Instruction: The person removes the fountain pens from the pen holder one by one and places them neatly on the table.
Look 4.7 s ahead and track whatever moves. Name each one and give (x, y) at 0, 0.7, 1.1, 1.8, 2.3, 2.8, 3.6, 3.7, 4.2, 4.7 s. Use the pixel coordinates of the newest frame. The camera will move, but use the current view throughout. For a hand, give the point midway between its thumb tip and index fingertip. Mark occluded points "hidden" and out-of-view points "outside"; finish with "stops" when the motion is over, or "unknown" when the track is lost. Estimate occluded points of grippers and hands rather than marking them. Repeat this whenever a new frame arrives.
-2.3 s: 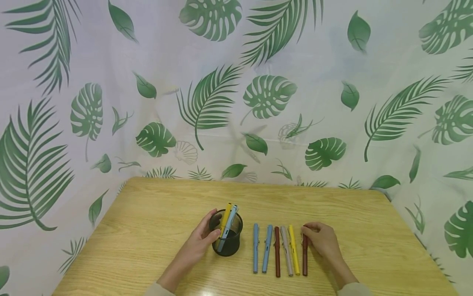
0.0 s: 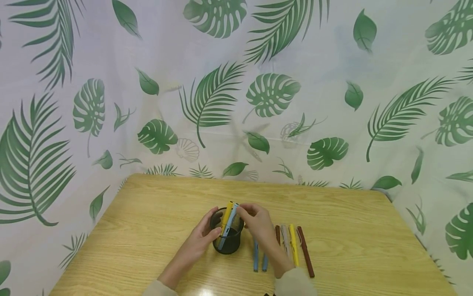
light blue fountain pen: (229, 224) (234, 222) (245, 215) (263, 211) (297, 213) (323, 219) (336, 230) (336, 232) (329, 241) (324, 245)
right hand: (244, 202) (248, 201) (264, 197) (283, 199) (314, 200) (337, 203) (342, 209) (341, 210) (329, 215) (324, 218)

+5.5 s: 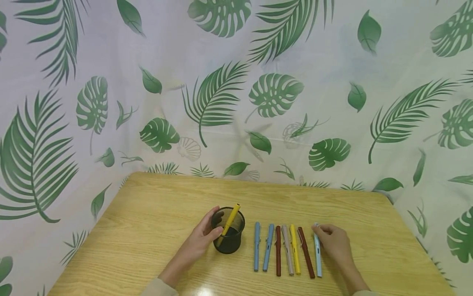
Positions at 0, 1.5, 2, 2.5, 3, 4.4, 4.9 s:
right hand: (316, 221) (317, 223) (317, 217) (298, 208) (272, 201) (238, 204) (246, 201)

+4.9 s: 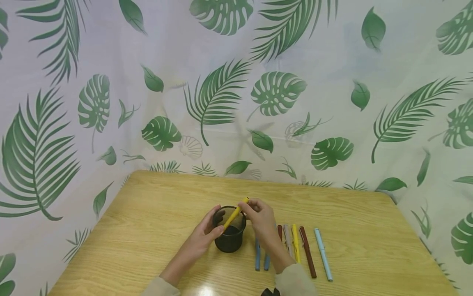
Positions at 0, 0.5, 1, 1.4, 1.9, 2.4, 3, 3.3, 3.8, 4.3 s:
yellow fountain pen: (234, 216) (243, 213) (255, 209) (270, 207) (302, 210) (321, 218) (340, 223) (345, 227) (350, 234) (346, 242)
right hand: (247, 200) (259, 196) (270, 195) (286, 194) (313, 195) (331, 201) (348, 204) (352, 208) (352, 213) (342, 218)

